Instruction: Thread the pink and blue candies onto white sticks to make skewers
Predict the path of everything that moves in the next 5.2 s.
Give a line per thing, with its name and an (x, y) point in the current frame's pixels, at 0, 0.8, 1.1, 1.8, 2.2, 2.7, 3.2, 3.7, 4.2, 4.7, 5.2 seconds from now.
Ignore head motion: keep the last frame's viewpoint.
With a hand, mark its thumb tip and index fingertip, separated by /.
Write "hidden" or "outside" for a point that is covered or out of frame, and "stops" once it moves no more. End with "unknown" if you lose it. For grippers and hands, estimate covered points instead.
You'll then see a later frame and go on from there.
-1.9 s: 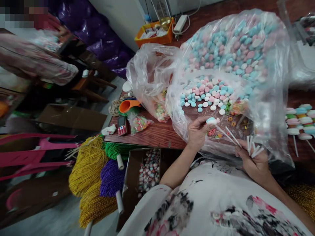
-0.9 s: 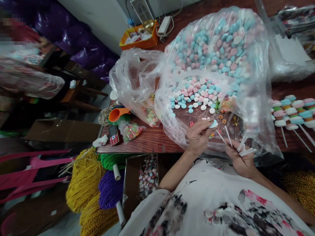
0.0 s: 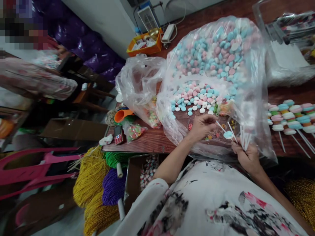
bunch of white sticks: (245, 140) (242, 145) (237, 150) (239, 145) (243, 135) (243, 135) (242, 136) (246, 142) (230, 147) (225, 149) (226, 148)
white skewer stick: (224, 130) (216, 136) (216, 136) (215, 134) (221, 127) (222, 126) (221, 127) (221, 130) (211, 138) stops
blue and white candy: (228, 135) (220, 139) (219, 139) (221, 139) (225, 131) (226, 131) (225, 132) (225, 135) (215, 141) stops
pink candy: hidden (198, 123) (198, 123) (198, 123) (198, 123) (200, 124) (200, 128) (180, 128) (174, 133) (177, 133) (185, 133)
small orange candy ring: hidden hidden hidden hidden hidden hidden hidden (223, 132) (212, 139) stops
left hand: (220, 125)/(217, 123) (205, 131)/(203, 130) (206, 130)/(202, 119) (215, 137)/(211, 120) (210, 123)/(209, 122) (202, 120)/(201, 124) (206, 128)/(207, 128) (199, 128)/(193, 124) (197, 133)/(193, 123) (200, 133)/(195, 125) (201, 132)/(201, 128)
right hand: (233, 144)/(229, 142) (226, 149)/(222, 144) (227, 152)/(222, 145) (224, 148)/(221, 146) (229, 139)/(227, 139) (229, 139)/(227, 140) (228, 140)/(227, 141) (228, 144)/(227, 143) (221, 151)/(220, 155) (224, 152)/(217, 150) (224, 152)/(217, 151)

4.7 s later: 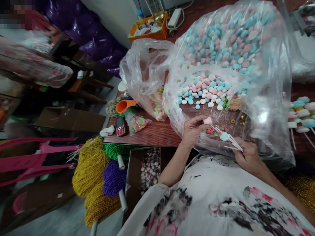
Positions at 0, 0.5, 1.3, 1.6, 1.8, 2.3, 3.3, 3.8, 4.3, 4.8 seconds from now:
bunch of white sticks: (235, 144) (237, 143) (263, 135) (276, 128) (273, 129) (269, 129) (241, 139) (247, 139) (244, 141) (245, 142)
white skewer stick: (221, 133) (222, 133) (238, 124) (254, 119) (252, 119) (247, 120) (224, 131) stops
blue and white candy: (224, 136) (225, 136) (239, 128) (254, 122) (252, 123) (249, 123) (228, 135) stops
pink candy: (208, 121) (216, 121) (238, 119) (260, 113) (263, 112) (256, 113) (219, 129) stops
small orange candy ring: (221, 134) (222, 133) (238, 124) (254, 118) (252, 118) (248, 119) (224, 131) stops
small yellow-green candy ring: hidden hidden hidden hidden hidden (227, 101) (213, 123) (211, 122) (214, 123) (213, 125)
left hand: (212, 127)/(206, 118) (213, 125)/(213, 121) (225, 129)/(227, 120) (230, 123)/(231, 123) (229, 118)/(229, 119) (227, 110)/(225, 110) (218, 127)/(213, 121) (214, 126)/(209, 119) (215, 126)/(210, 121) (212, 124)/(207, 119)
right hand: (234, 148)/(227, 144) (234, 147)/(227, 146) (241, 135)/(238, 136) (250, 128)/(252, 131) (251, 130)/(250, 133) (247, 131)/(246, 134) (235, 145)/(232, 147) (231, 143)/(233, 151) (232, 145)/(231, 149) (232, 145)/(229, 146)

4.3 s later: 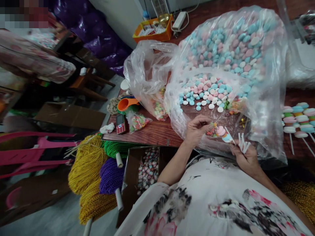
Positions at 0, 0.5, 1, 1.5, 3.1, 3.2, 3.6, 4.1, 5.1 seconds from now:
bunch of white sticks: (243, 144) (244, 144) (242, 146) (249, 146) (258, 134) (258, 134) (257, 133) (257, 139) (245, 140)
white skewer stick: (224, 134) (223, 135) (224, 136) (224, 138) (237, 127) (237, 128) (236, 128) (233, 129) (223, 130)
blue and white candy: (227, 138) (226, 138) (228, 139) (228, 140) (239, 132) (239, 131) (238, 132) (235, 134) (227, 135)
pink candy: (220, 131) (220, 132) (221, 132) (220, 134) (236, 125) (236, 125) (234, 125) (231, 126) (221, 127)
small orange candy ring: (224, 135) (223, 136) (224, 137) (224, 138) (238, 129) (237, 129) (236, 129) (233, 130) (223, 131)
small yellow-green candy ring: (215, 125) (214, 126) (216, 128) (215, 131) (234, 122) (234, 122) (232, 122) (228, 123) (218, 123)
blue and white candy: hidden hidden hidden hidden (191, 104) (186, 100) (191, 105) (202, 105) (211, 114)
left hand: (215, 127)/(211, 123) (212, 126)/(207, 120) (214, 128)/(212, 123) (213, 128)/(216, 129) (195, 105)/(195, 103) (189, 101)/(191, 100) (191, 105)/(194, 105) (204, 107)/(201, 98) (211, 118)/(212, 113)
right hand: (232, 147)/(230, 151) (232, 147)/(229, 148) (235, 149)/(228, 145) (234, 148)/(230, 150) (240, 137)/(240, 142) (240, 138)/(240, 143) (239, 137)/(240, 143) (237, 139)/(236, 145) (230, 144)/(229, 149)

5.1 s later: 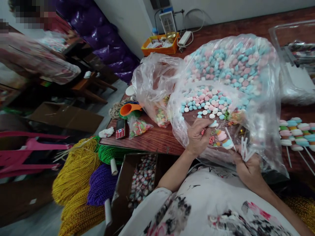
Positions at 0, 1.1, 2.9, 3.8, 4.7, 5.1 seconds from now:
bunch of white sticks: (245, 151) (244, 147) (257, 142) (257, 143) (239, 147) (234, 146)
blue and white candy: (214, 124) (226, 126) hidden hidden hidden hidden
white skewer stick: hidden (234, 145) (241, 128) (238, 129) (226, 134) (222, 134)
left hand: (213, 128)/(214, 123) (224, 133)/(228, 123) (189, 111)/(191, 111) (202, 113)/(206, 110) (216, 123)/(215, 119) (214, 126)/(214, 122)
right hand: (231, 154)/(230, 159) (232, 148)/(229, 154) (240, 141)/(237, 135) (241, 141)/(236, 141) (240, 153)/(230, 140) (239, 155)/(228, 140)

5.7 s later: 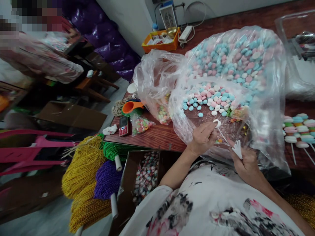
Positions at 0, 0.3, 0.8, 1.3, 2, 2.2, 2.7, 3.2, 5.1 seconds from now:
bunch of white sticks: (238, 149) (245, 148) (275, 133) (249, 146) (247, 148) (241, 144) (249, 145) (245, 147) (254, 143)
white skewer stick: (223, 136) (226, 136) (254, 127) (234, 133) (226, 135) (225, 133) (232, 133) (228, 136) (234, 129)
white candy: (217, 123) (218, 126) (253, 122) (234, 133) (226, 135) (225, 133) (232, 133) (228, 136) (239, 138)
small orange candy ring: hidden hidden hidden (223, 116) (214, 119) (215, 120) (218, 123) (220, 126) (236, 134)
left hand: (216, 131)/(219, 127) (215, 132)/(221, 127) (230, 124)/(240, 119) (224, 118)/(222, 116) (214, 122)/(212, 120) (216, 123)/(214, 121) (216, 126)/(219, 128) (222, 128)/(216, 127) (201, 115)/(202, 115)
right hand: (233, 154)/(225, 141) (234, 150)/(226, 140) (254, 134)/(249, 134) (245, 149)/(238, 143) (237, 150)/(230, 143) (236, 148)/(229, 142) (243, 147)/(237, 142) (241, 149)/(233, 147) (240, 145)/(237, 143)

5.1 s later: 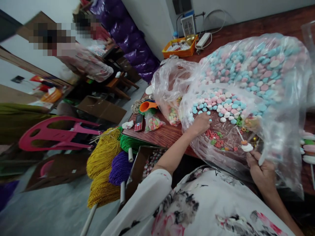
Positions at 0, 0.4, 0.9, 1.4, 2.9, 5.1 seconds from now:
bunch of white sticks: (263, 156) (262, 157) (257, 155) (245, 154) (247, 163) (281, 160)
white skewer stick: (242, 138) (241, 140) (239, 140) (228, 138) (229, 145) (257, 141)
white candy: (247, 147) (246, 149) (244, 148) (235, 145) (233, 152) (262, 151)
small orange candy ring: (244, 143) (243, 144) (241, 143) (231, 141) (230, 147) (259, 146)
blue candy: hidden hidden hidden (218, 125) (225, 132) (257, 141)
left hand: (209, 120)/(211, 119) (210, 114)/(211, 115) (204, 121)/(206, 122) (219, 129)/(216, 123) (221, 136)/(223, 136) (241, 133)/(247, 127)
right hand: (247, 156)/(244, 153) (246, 156)/(243, 154) (246, 157)/(242, 154) (241, 157)/(234, 152) (240, 162)/(232, 160) (260, 158)/(255, 158)

